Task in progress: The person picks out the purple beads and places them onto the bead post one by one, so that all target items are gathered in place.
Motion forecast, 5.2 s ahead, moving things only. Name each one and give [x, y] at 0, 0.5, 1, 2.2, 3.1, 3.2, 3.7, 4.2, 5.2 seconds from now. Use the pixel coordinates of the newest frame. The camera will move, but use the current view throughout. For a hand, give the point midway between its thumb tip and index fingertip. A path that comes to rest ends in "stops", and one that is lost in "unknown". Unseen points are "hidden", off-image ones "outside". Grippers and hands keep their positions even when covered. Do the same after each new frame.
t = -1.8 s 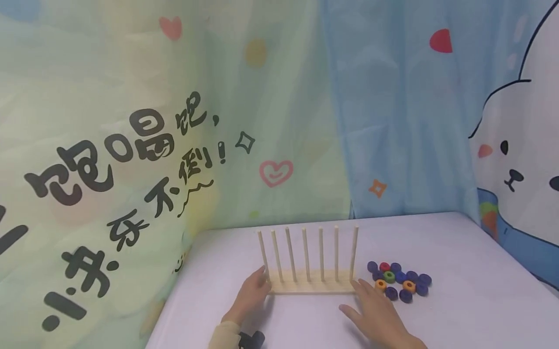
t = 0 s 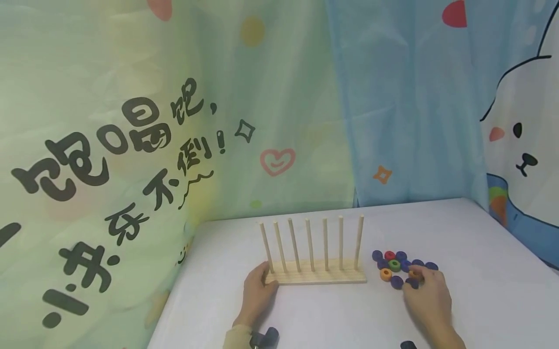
purple bead: [411, 283] [412, 284] [410, 284] [374, 274] [337, 280] [333, 280] [315, 276] [305, 265] [285, 244]
right hand: [411, 274] [414, 279] [412, 279] [375, 270] [338, 276] [334, 275] [318, 272] [308, 262] [288, 241]

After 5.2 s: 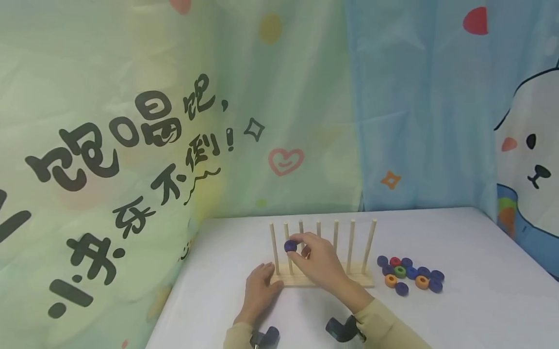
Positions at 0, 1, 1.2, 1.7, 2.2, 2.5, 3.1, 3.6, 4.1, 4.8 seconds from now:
purple bead: [290, 246] [275, 223] [272, 222] [272, 225] [273, 228] [277, 272] stops
right hand: [295, 244] [281, 222] [279, 221] [278, 224] [278, 227] [279, 226] [286, 240] [307, 267] [329, 280] [355, 287]

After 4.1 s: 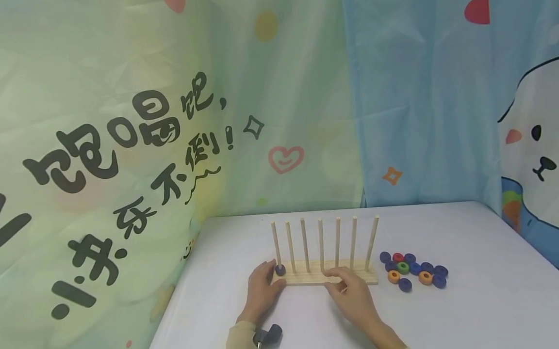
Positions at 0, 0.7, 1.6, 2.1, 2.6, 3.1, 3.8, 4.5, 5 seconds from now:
purple bead: [405, 284] [405, 284] [405, 284] [405, 284] [407, 283] [406, 283] [403, 276] [376, 278] [345, 282]
right hand: [331, 276] [358, 282] [407, 268] [411, 270] [410, 279] [409, 279] [403, 271] [376, 273] [349, 279]

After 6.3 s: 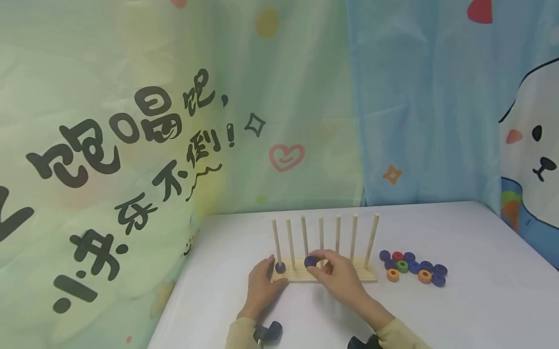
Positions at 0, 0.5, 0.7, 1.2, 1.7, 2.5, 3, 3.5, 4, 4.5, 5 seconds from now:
purple bead: [310, 262] [301, 256] [298, 252] [289, 239] [282, 225] [274, 216] [274, 219] [275, 234] [280, 262] stops
right hand: [314, 260] [305, 254] [303, 249] [294, 238] [288, 224] [280, 215] [279, 217] [280, 218] [284, 222] [292, 245] [307, 263]

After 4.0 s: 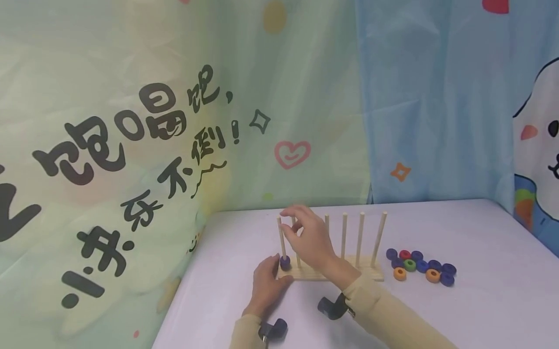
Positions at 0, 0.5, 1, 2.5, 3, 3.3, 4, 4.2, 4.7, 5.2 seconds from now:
right hand: [288, 220] [297, 243] [312, 261] [365, 269] [374, 268] [390, 263] [430, 263] [436, 265] [453, 269] [455, 275]

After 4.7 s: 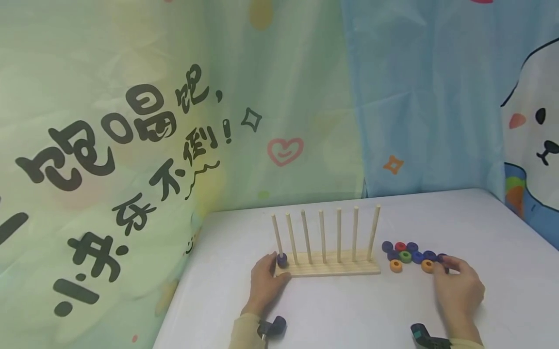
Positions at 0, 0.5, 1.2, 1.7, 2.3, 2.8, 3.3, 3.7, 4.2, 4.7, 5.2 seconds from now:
purple bead: [443, 267] [442, 267] [441, 268] [439, 268] [447, 265] [419, 258] [396, 258] [374, 266] [358, 274] stops
right hand: [447, 259] [450, 265] [447, 266] [445, 267] [451, 262] [422, 253] [396, 256] [376, 263] [361, 269] stops

